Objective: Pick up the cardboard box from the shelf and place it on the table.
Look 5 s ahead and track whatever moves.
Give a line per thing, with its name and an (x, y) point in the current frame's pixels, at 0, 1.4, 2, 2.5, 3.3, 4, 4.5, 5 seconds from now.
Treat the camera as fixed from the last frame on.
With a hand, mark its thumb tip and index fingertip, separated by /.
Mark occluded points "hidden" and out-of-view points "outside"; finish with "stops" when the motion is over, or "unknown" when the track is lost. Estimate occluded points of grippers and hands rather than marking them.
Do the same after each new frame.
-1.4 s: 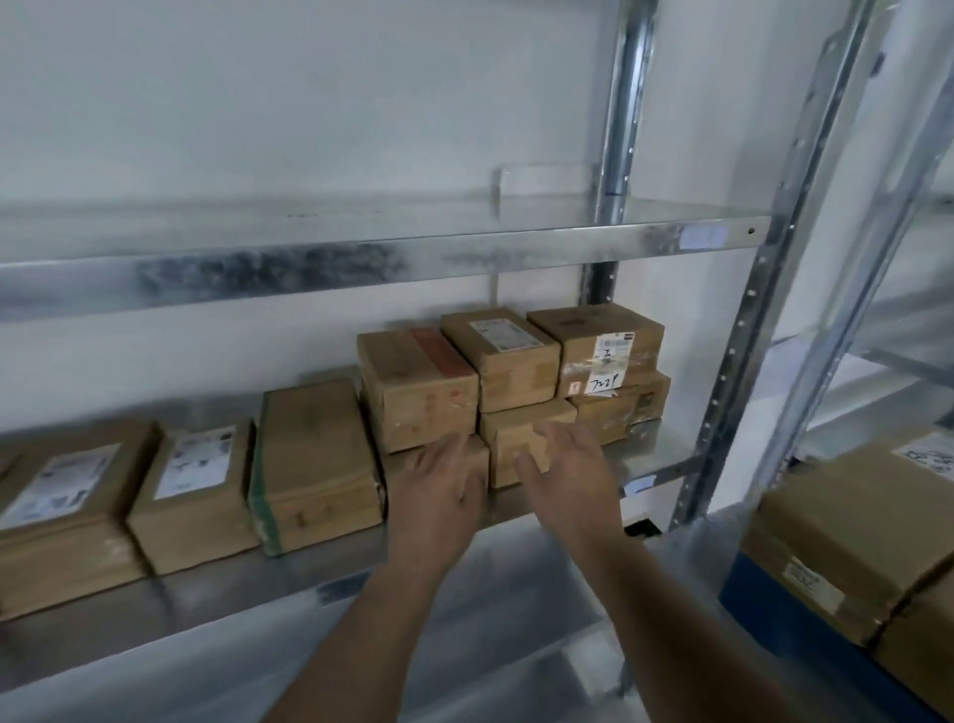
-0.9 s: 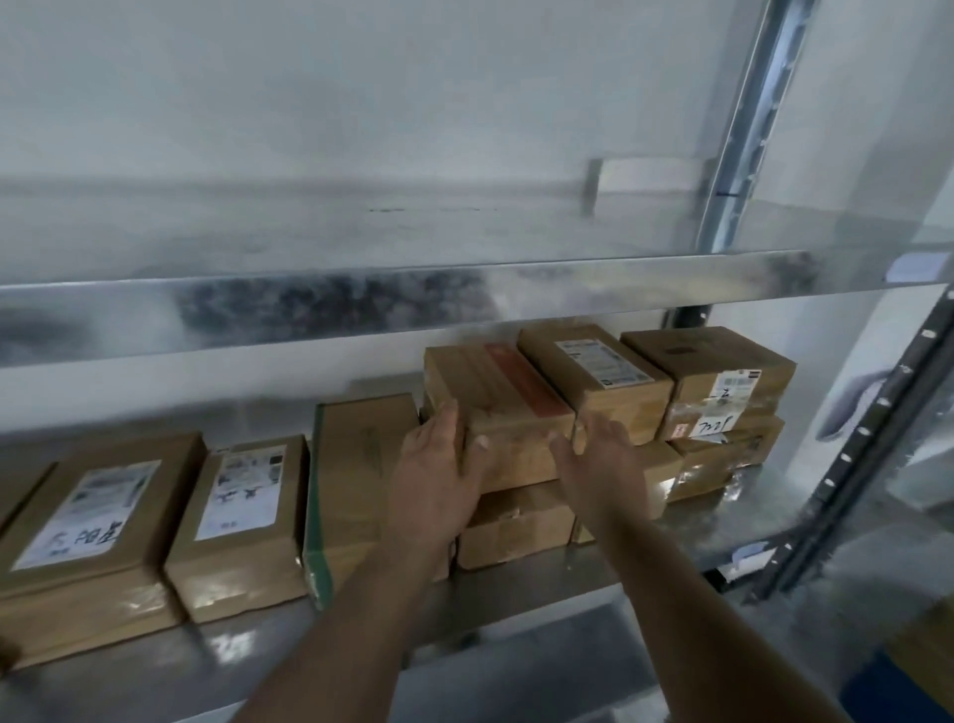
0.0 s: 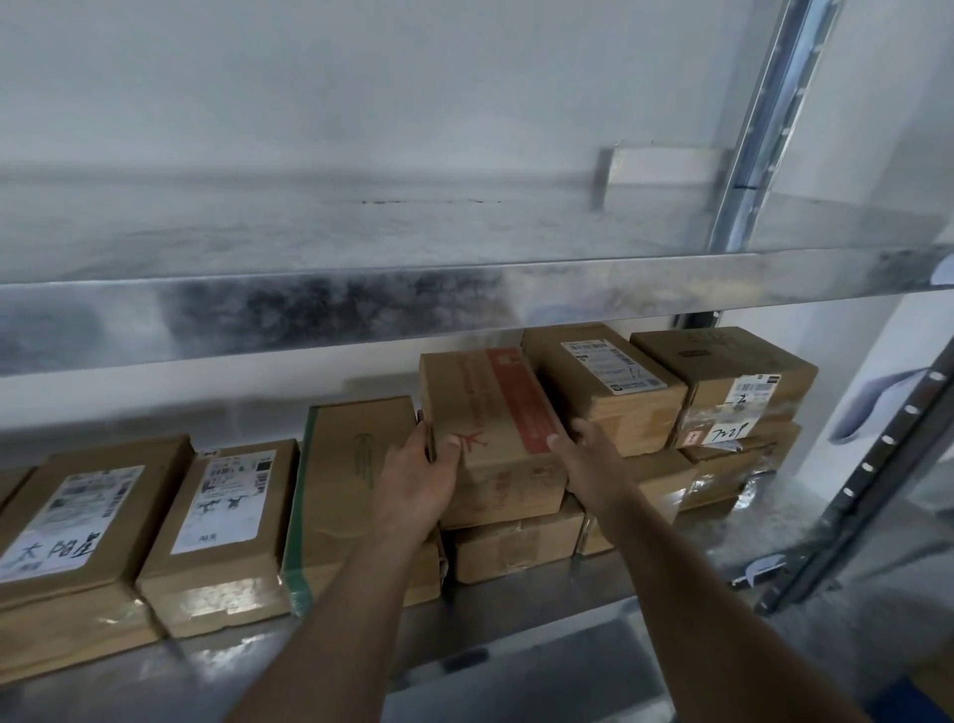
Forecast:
cardboard box with red stripe: (489, 432) outside outside outside outside outside stops
left hand: (450, 428)/(438, 415) outside unknown
right hand: (547, 431)/(557, 427) outside unknown

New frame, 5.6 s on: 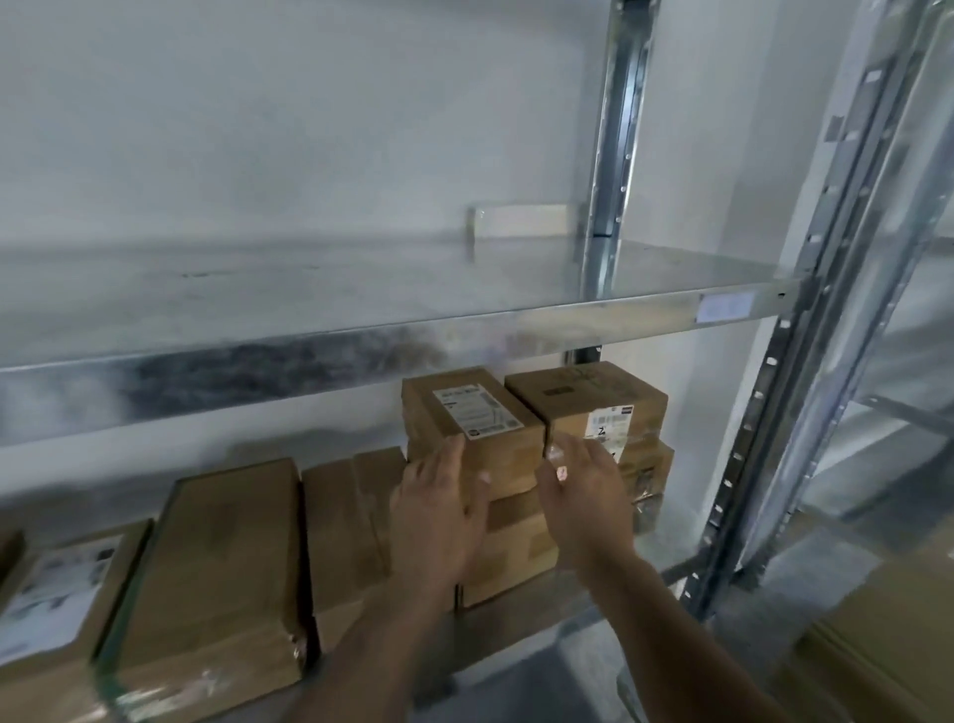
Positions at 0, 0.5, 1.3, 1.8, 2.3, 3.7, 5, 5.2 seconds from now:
small cardboard box with white shipping label: (474, 429) (476, 445) (466, 444) (550, 479) outside hidden hidden hidden
left hand: (481, 465)/(461, 427) (453, 424)/(444, 420) (431, 472)/(417, 432) (513, 558)/(477, 490) outside unknown
right hand: (547, 460)/(553, 442) (534, 417)/(537, 427) (513, 457)/(499, 437) (622, 547)/(610, 492) outside unknown

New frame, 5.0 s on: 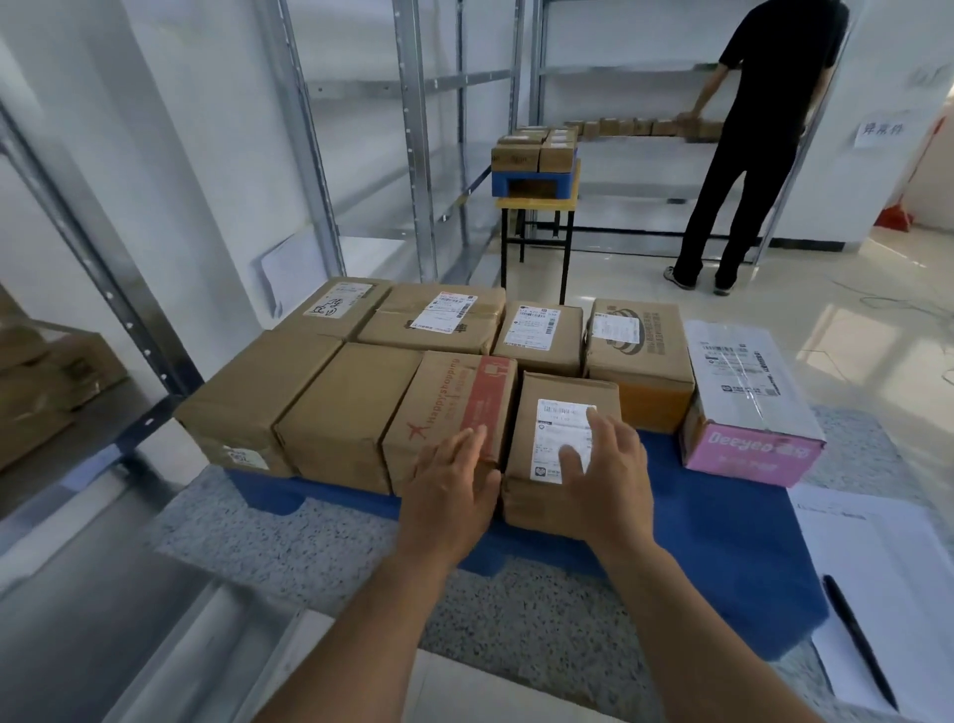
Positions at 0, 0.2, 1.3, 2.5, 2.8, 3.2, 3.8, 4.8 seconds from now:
POP MART cardboard box with cartoon drawing: (15, 331) (15, 331) (15, 331) outside outside outside outside (411, 474)
left hand: (495, 461)/(476, 414) (440, 484)/(414, 434) outside outside outside outside outside (297, 562)/(210, 490)
right hand: (569, 444)/(590, 405) (500, 451)/(513, 412) (49, 509)/(61, 452) outside/(7, 281) outside outside (56, 387)/(61, 358) (534, 487)/(549, 449)

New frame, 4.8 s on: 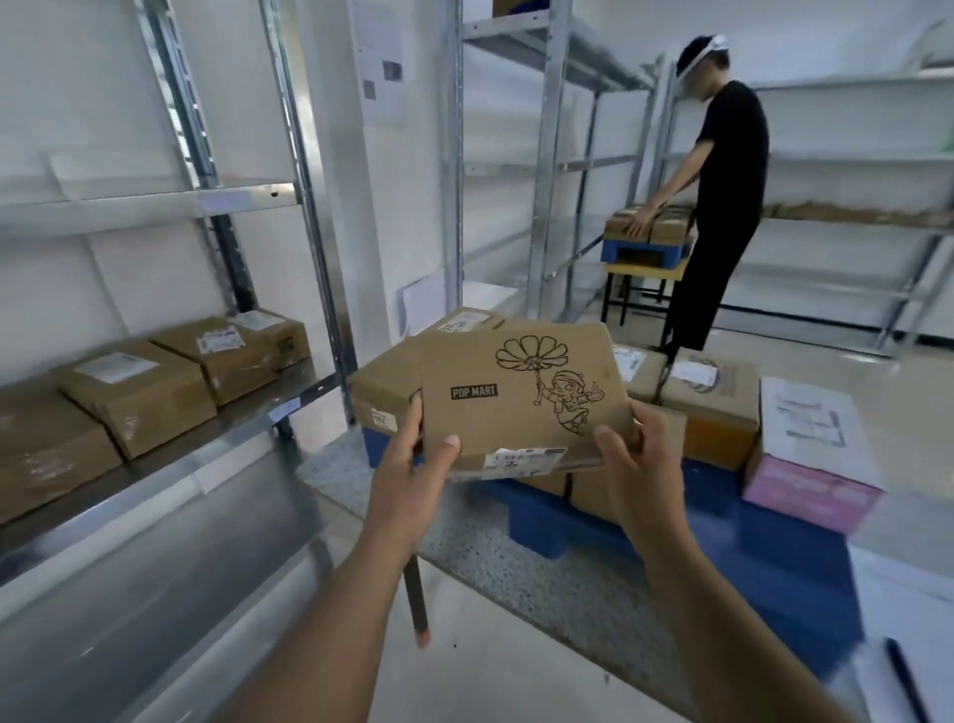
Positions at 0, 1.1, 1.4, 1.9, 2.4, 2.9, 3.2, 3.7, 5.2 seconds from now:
POP MART cardboard box with cartoon drawing: (522, 400) (840, 492) (798, 497) (779, 507) (781, 505) (804, 498) (804, 498) (804, 498) hidden
left hand: (453, 431)/(412, 386) (741, 475)/(716, 434) (712, 479)/(687, 440) (700, 506)/(683, 454) (692, 497)/(676, 460) (683, 446)/(657, 401) (605, 417)/(573, 375) (491, 427)/(450, 386) unknown
right hand: (598, 426)/(612, 404) (920, 551)/outside (870, 545)/(894, 545) (851, 540)/(866, 544) (843, 533)/(860, 539) (746, 467)/(771, 426) (641, 424)/(657, 386) (521, 413)/(525, 381) unknown

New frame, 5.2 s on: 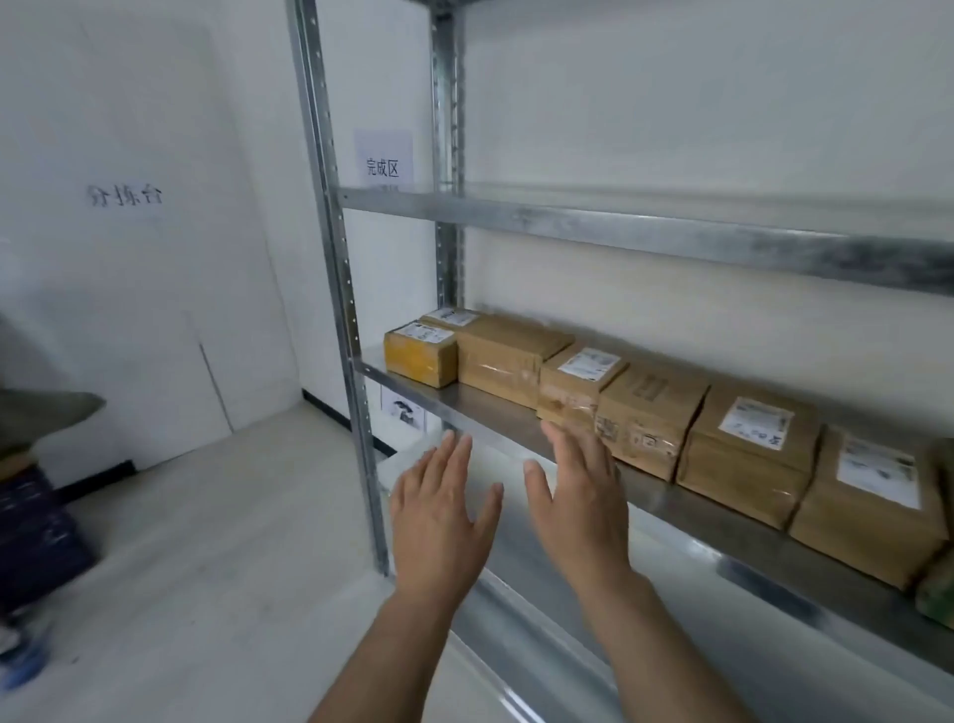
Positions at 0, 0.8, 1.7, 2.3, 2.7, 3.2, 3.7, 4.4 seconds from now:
small cardboard box with yellow tape: (422, 353) (422, 353) (422, 345) (410, 344) (403, 339) (460, 346) (627, 414) outside
left hand: (496, 477)/(462, 425) (368, 376)/(349, 352) (396, 331)/(388, 321) (375, 345)/(386, 336) (366, 344)/(375, 323) (420, 346)/(431, 322) (568, 406)/(581, 369) outside
right hand: (533, 462)/(545, 421) (396, 362)/(406, 342) (438, 335)/(454, 350) (423, 351)/(442, 345) (414, 353)/(442, 341) (469, 364)/(501, 349) (648, 456)/(691, 440) outside

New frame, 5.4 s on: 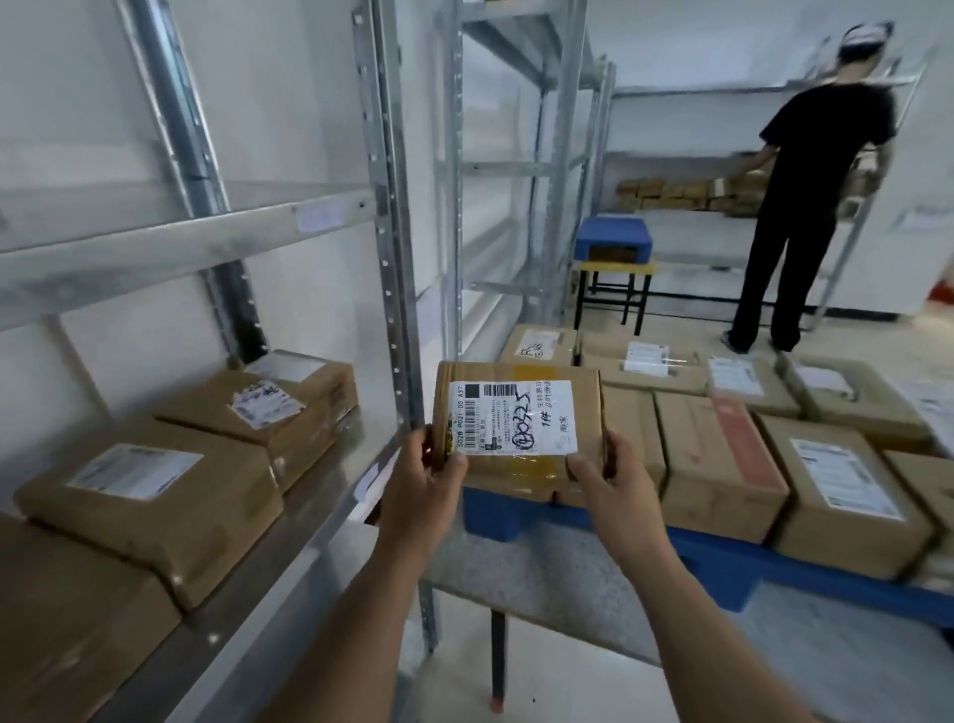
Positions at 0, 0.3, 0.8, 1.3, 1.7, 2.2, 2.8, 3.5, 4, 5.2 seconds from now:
small cardboard box with yellow tape: (519, 423) (578, 374) (594, 332) (578, 301) (571, 306) (552, 317) (554, 319) (554, 319) (554, 319) hidden
left hand: (462, 446)/(452, 427) (537, 395)/(531, 375) (576, 347)/(555, 317) (554, 325)/(535, 291) (544, 324)/(536, 302) (526, 337)/(520, 307) (518, 329)/(494, 305) (499, 388)/(445, 366) (339, 488)/(281, 458) unknown
right hand: (571, 454)/(592, 425) (605, 409)/(632, 377) (613, 373)/(636, 336) (595, 332)/(613, 302) (586, 330)/(609, 303) (576, 343)/(588, 322) (586, 346)/(603, 323) (513, 394)/(520, 369) (367, 468)/(371, 437) unknown

